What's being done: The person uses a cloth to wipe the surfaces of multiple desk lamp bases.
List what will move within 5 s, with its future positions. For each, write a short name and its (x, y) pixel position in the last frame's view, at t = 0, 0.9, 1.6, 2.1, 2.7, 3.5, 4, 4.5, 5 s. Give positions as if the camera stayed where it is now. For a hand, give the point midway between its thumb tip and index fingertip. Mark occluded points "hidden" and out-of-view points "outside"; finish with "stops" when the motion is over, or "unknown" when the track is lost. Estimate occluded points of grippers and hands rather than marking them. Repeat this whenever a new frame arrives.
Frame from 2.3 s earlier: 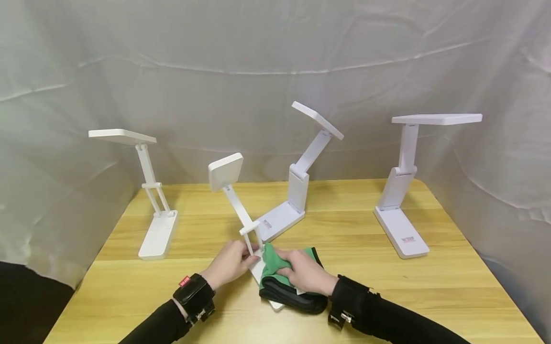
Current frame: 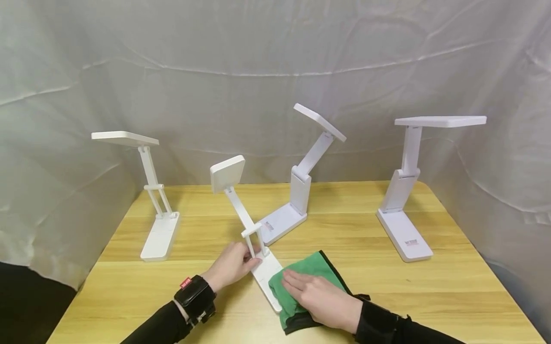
white folding desk lamp: (252, 229) (252, 229) (251, 230) (252, 230) (252, 229) (255, 235) (262, 235) stops
green cloth with black trim: (307, 290) (312, 290) (303, 300) (307, 294) (297, 293) (325, 271) (314, 264) (319, 260) (303, 265)
left hand: (262, 257) (263, 257) (263, 257) (263, 257) (263, 256) (267, 262) (276, 254) stops
right hand: (292, 290) (294, 289) (288, 289) (296, 290) (283, 305) (308, 278) (296, 262) (299, 262) (285, 265)

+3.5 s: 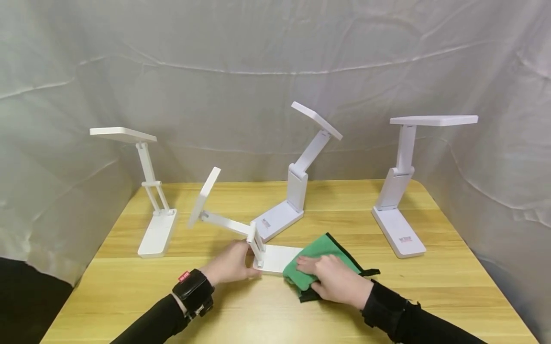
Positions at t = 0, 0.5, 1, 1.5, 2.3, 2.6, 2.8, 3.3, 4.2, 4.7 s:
green cloth with black trim: (321, 267) (310, 260) (315, 256) (299, 261) (311, 255) (309, 258) (304, 257) (315, 255) (310, 256) (311, 257)
left hand: (264, 258) (273, 251) (273, 251) (274, 254) (275, 252) (275, 251) (275, 253) stops
right hand: (304, 274) (292, 258) (296, 258) (282, 262) (294, 261) (291, 254) (286, 260) (298, 252) (295, 260) (295, 255)

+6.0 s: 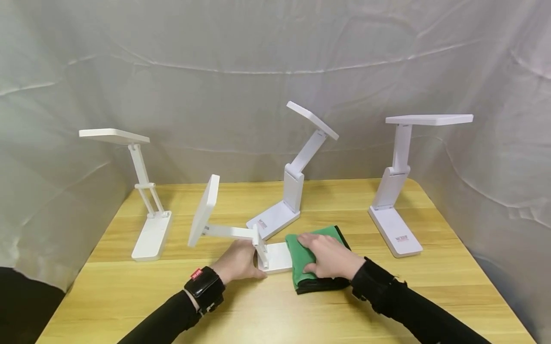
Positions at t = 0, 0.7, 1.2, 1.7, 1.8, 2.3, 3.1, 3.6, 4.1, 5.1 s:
white folding desk lamp: (256, 234) (251, 235) (250, 236) (247, 236) (247, 235) (230, 232) (234, 223) (211, 212) (198, 193) (197, 185)
green cloth with black trim: (318, 259) (323, 275) (328, 271) (325, 280) (324, 280) (291, 291) (305, 285) stops
left hand: (268, 260) (263, 264) (261, 263) (259, 264) (258, 263) (238, 261) (231, 264) (219, 258) (212, 236) (205, 224)
right hand: (302, 253) (306, 266) (309, 267) (313, 284) (312, 286) (280, 297) (289, 276) stops

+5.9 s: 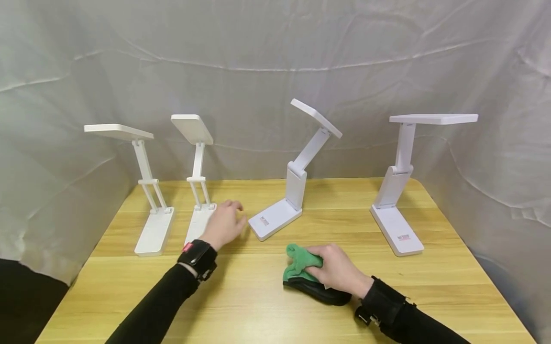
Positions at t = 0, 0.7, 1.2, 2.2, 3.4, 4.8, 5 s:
green cloth with black trim: (312, 275) (329, 257) (328, 255) (312, 272) (311, 272) (305, 270) (293, 256)
pale lavender folding desk lamp: (296, 181) (294, 186) (295, 192) (273, 204) stops
left hand: (246, 213) (278, 244) (286, 220) (282, 220) stops
right hand: (302, 261) (323, 240) (323, 240) (296, 262) (295, 268) (290, 265) (280, 252)

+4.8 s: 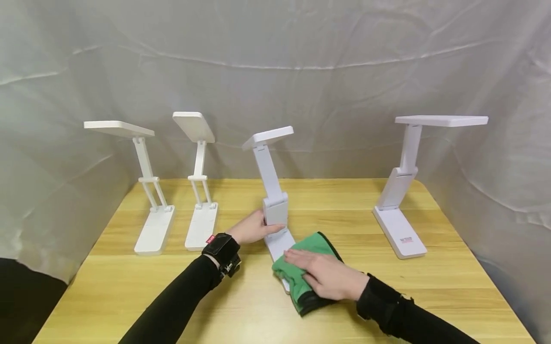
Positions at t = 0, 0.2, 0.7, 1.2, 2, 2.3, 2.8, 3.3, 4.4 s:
green cloth with black trim: (307, 271) (295, 258) (311, 269) (310, 281) (314, 280) (300, 258) (309, 261) (302, 264) (297, 256)
right hand: (292, 266) (282, 253) (296, 261) (294, 272) (303, 254) (296, 234) (310, 239) (297, 246) (293, 241)

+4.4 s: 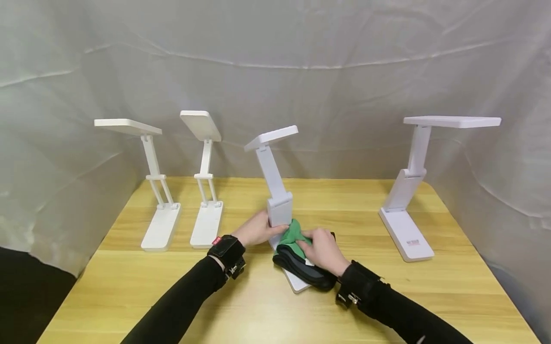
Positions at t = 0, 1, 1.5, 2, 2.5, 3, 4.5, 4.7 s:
green cloth with black trim: (301, 256) (320, 285) (306, 263) (308, 267) (320, 284) (313, 267) (306, 250) (315, 252)
right hand: (298, 241) (311, 263) (301, 247) (303, 250) (315, 271) (295, 263) (288, 248) (297, 251)

